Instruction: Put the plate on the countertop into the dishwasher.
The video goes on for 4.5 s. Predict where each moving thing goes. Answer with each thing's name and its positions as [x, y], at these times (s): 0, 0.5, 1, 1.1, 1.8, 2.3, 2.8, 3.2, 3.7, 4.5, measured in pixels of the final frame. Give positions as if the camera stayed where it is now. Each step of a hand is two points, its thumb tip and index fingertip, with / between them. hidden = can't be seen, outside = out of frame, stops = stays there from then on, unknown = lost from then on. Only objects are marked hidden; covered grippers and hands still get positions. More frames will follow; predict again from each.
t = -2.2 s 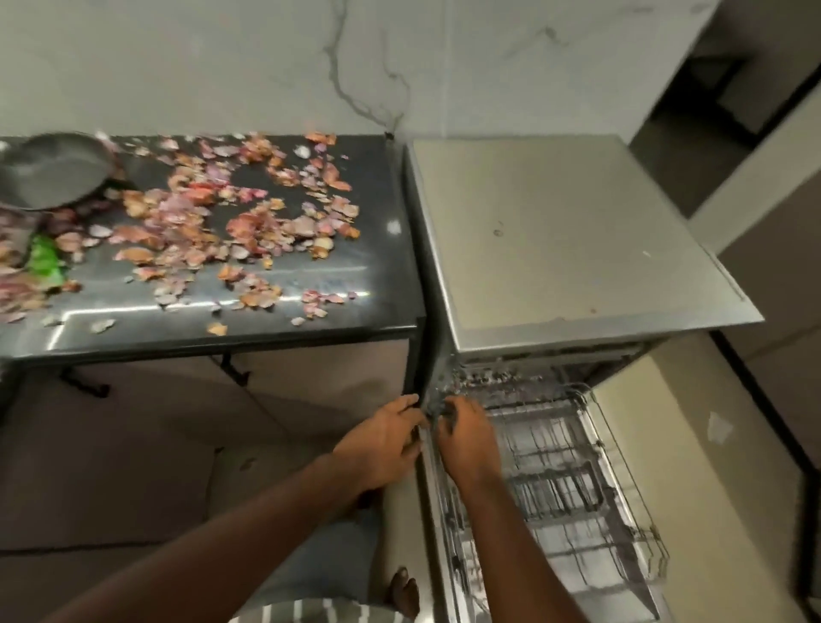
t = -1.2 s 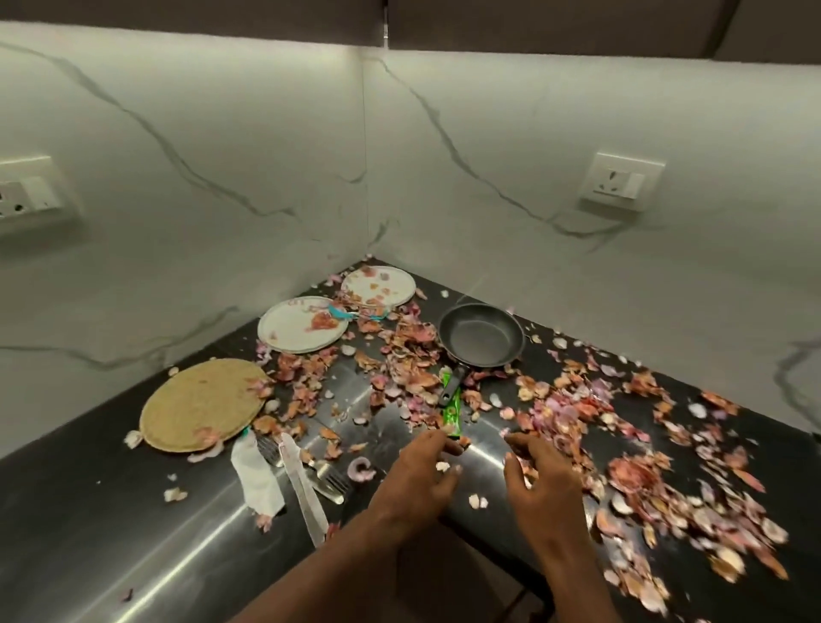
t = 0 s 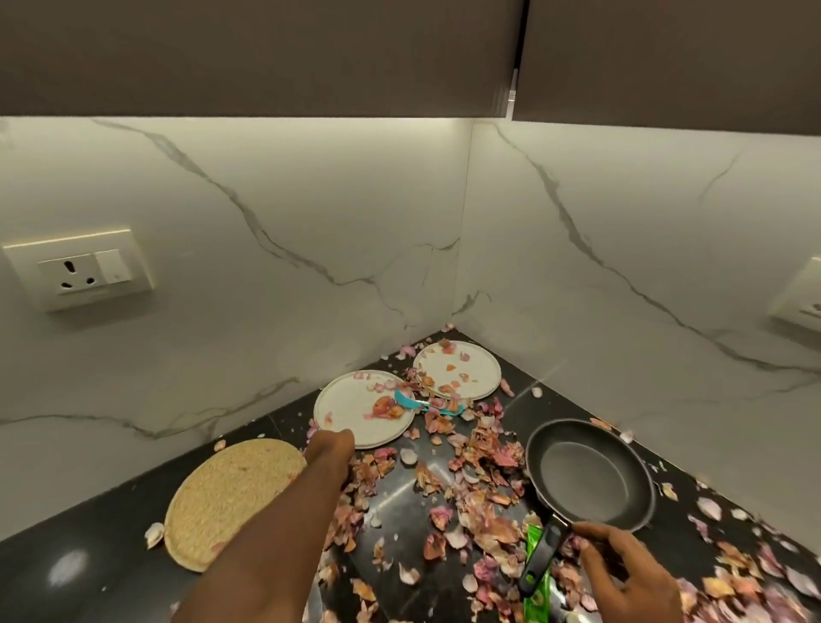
white plate: [364, 409] [366, 409] [370, 412] [376, 415] [385, 409] [411, 399] [515, 512] [606, 571] outside hidden
left hand: [346, 435]/[322, 436] [346, 441]/[319, 443] [349, 438]/[318, 445] [352, 438]/[323, 442] [353, 401]/[327, 414] [421, 420]/[424, 399] [454, 466]/[470, 460] [525, 503]/[539, 491] outside unknown
right hand: [577, 556]/[568, 530] [613, 595]/[598, 571] outside/[618, 592] [606, 610]/[609, 577] outside/[646, 615] outside/[627, 616] [578, 596]/[633, 556] outside outside unknown

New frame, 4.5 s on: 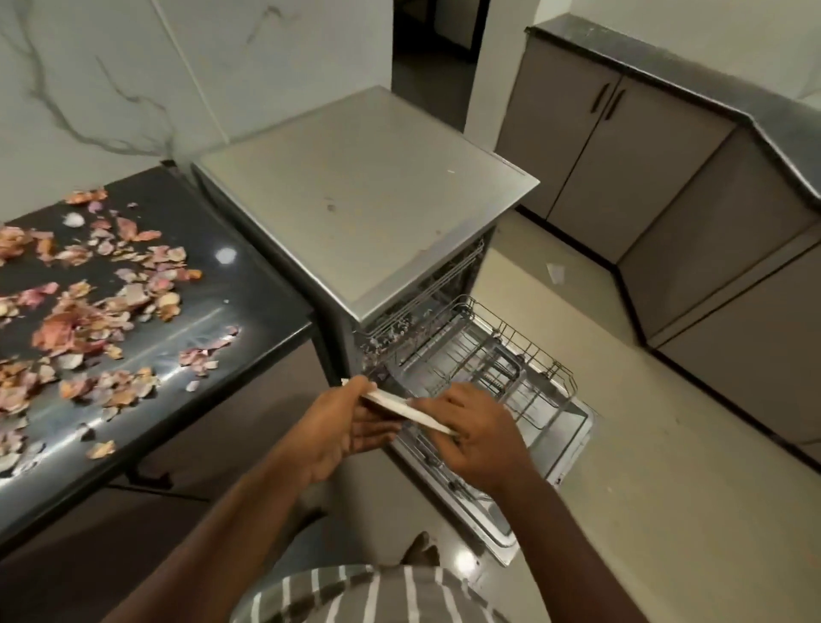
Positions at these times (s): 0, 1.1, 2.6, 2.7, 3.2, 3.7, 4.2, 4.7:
white plate: [400, 407] [436, 377] [417, 360] [418, 357] [417, 363] [417, 363] hidden hidden
left hand: [374, 389]/[392, 407] [426, 394]/[417, 409] [424, 382]/[420, 379] [424, 383]/[421, 379] [435, 379]/[428, 353] [401, 414]/[388, 361] [187, 427]/[144, 369] outside
right hand: [427, 415]/[411, 397] [442, 356]/[448, 356] [425, 384]/[431, 369] [429, 384]/[433, 368] [443, 372]/[443, 335] [421, 384]/[414, 337] [234, 347]/[223, 319] outside

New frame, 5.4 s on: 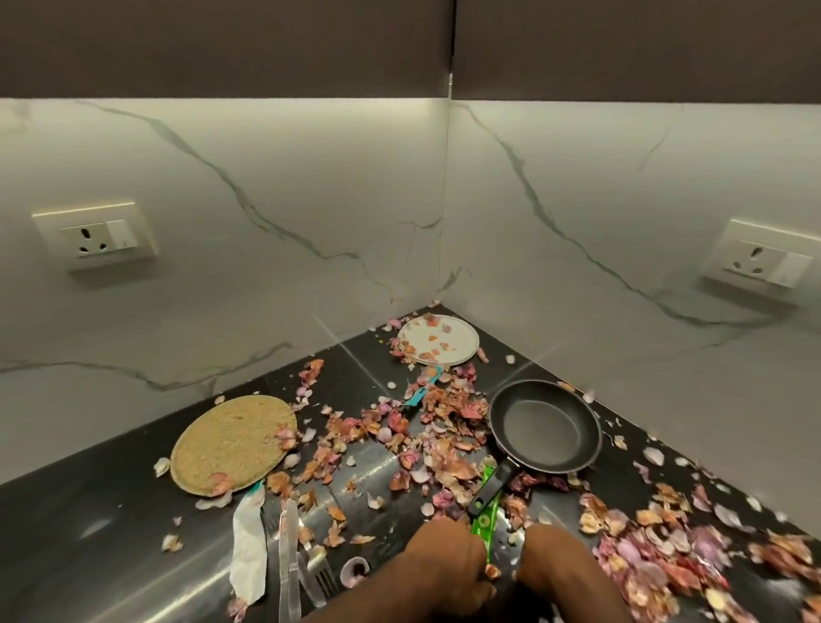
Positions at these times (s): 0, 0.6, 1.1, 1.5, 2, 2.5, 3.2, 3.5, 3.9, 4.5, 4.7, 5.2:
white plate: [437, 339] [437, 339] [437, 338] [433, 358] [448, 366] [438, 334] [512, 338] [630, 507] outside outside outside hidden
left hand: [493, 581]/[462, 563] [474, 409]/[469, 418] [445, 376]/[451, 365] [458, 383]/[456, 372] [439, 393]/[447, 377] [435, 311]/[430, 319] [484, 363]/[490, 362] [588, 539]/[604, 541] [681, 601]/[712, 552] outside outside unknown
right hand: [517, 561]/[523, 546] [530, 531]/[536, 518] [526, 521]/[530, 514] [529, 518]/[533, 505] [520, 519]/[523, 506] [516, 529]/[518, 516] [532, 488]/[533, 516] [794, 528]/[691, 485] outside unknown

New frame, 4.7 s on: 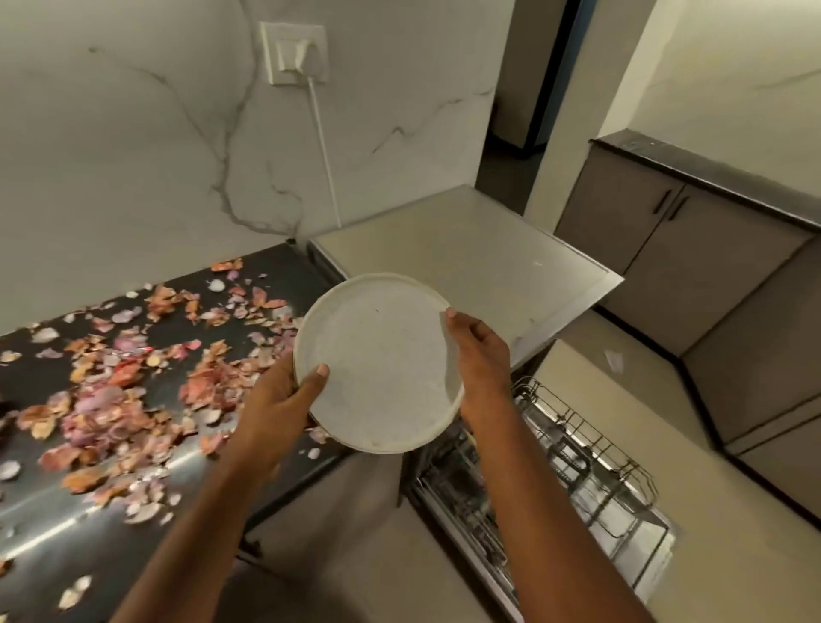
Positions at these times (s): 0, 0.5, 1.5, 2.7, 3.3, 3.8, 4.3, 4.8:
white plate: [380, 364] [548, 462] [536, 441] [521, 423] [524, 428] [524, 428] [524, 428] hidden
left hand: [322, 366]/[328, 347] [547, 456]/[574, 442] [535, 441]/[549, 387] [515, 457]/[522, 437] [547, 437]/[542, 404] [507, 456]/[491, 419] [402, 521]/[377, 479] outside
right hand: [444, 314]/[443, 323] [636, 420]/[622, 425] [569, 418]/[568, 425] [552, 418]/[547, 414] [562, 423]/[556, 393] [521, 431]/[504, 401] [427, 475]/[421, 475] outside

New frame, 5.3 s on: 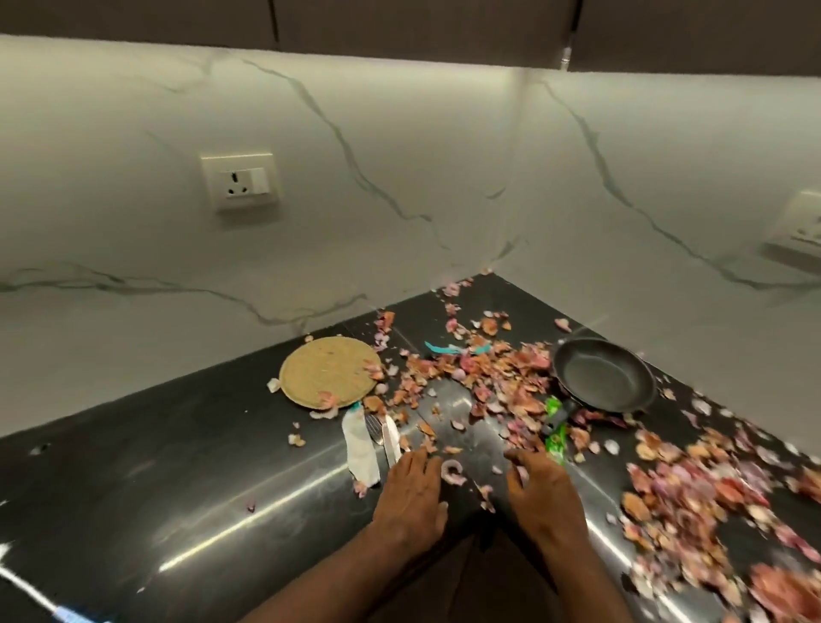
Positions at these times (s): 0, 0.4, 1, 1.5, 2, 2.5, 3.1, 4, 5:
tan speckled plate: [330, 372] [330, 372] [334, 372] [335, 369] [340, 343] [407, 319] [528, 419] outside hidden
left hand: [447, 498]/[441, 447] [411, 435]/[399, 413] [330, 393]/[297, 409] [307, 395]/[291, 406] [339, 322]/[316, 313] [397, 353]/[398, 333] [459, 427]/[477, 405] outside unknown
right hand: [511, 472]/[504, 453] [477, 440]/[465, 423] [463, 426]/[461, 418] [465, 422]/[461, 420] [463, 421]/[461, 421] [462, 428]/[469, 425] [579, 417]/[577, 420] outside unknown

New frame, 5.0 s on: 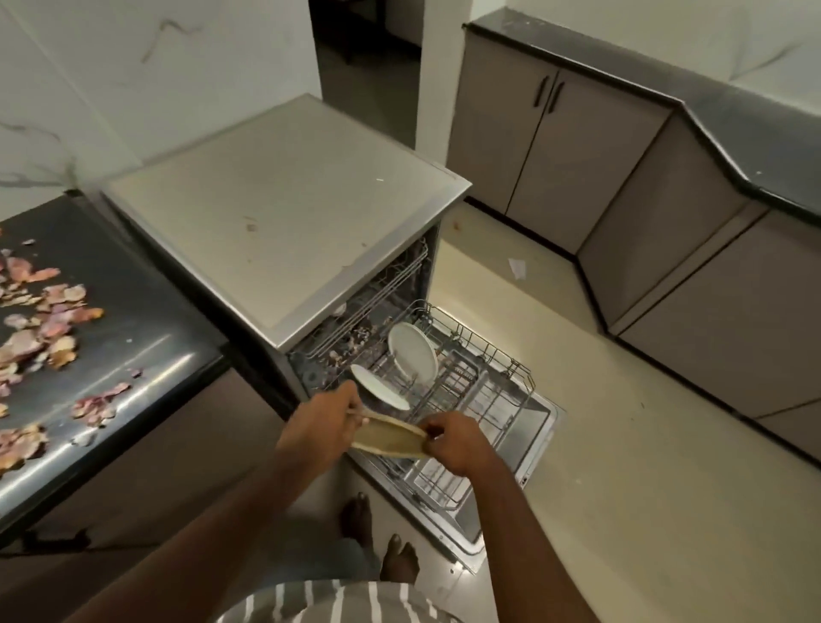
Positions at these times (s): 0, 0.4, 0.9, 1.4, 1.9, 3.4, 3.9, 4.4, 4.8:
tan speckled plate: [389, 435] [414, 474] [448, 423] [494, 393] [506, 413] [433, 322] [430, 315] stops
left hand: [365, 415]/[353, 411] [391, 432]/[394, 425] [409, 417]/[415, 382] [440, 447]/[434, 437] [445, 463]/[442, 460] [474, 406]/[464, 401] [456, 377]/[422, 354] [413, 452]/[356, 429] outside
right hand: [430, 450]/[415, 437] [407, 451]/[402, 442] [465, 399]/[459, 398] [529, 378]/[520, 376] [535, 384]/[519, 378] [461, 330]/[449, 317] [464, 333]/[437, 314] [424, 364]/[385, 347] [333, 551]/[270, 537]

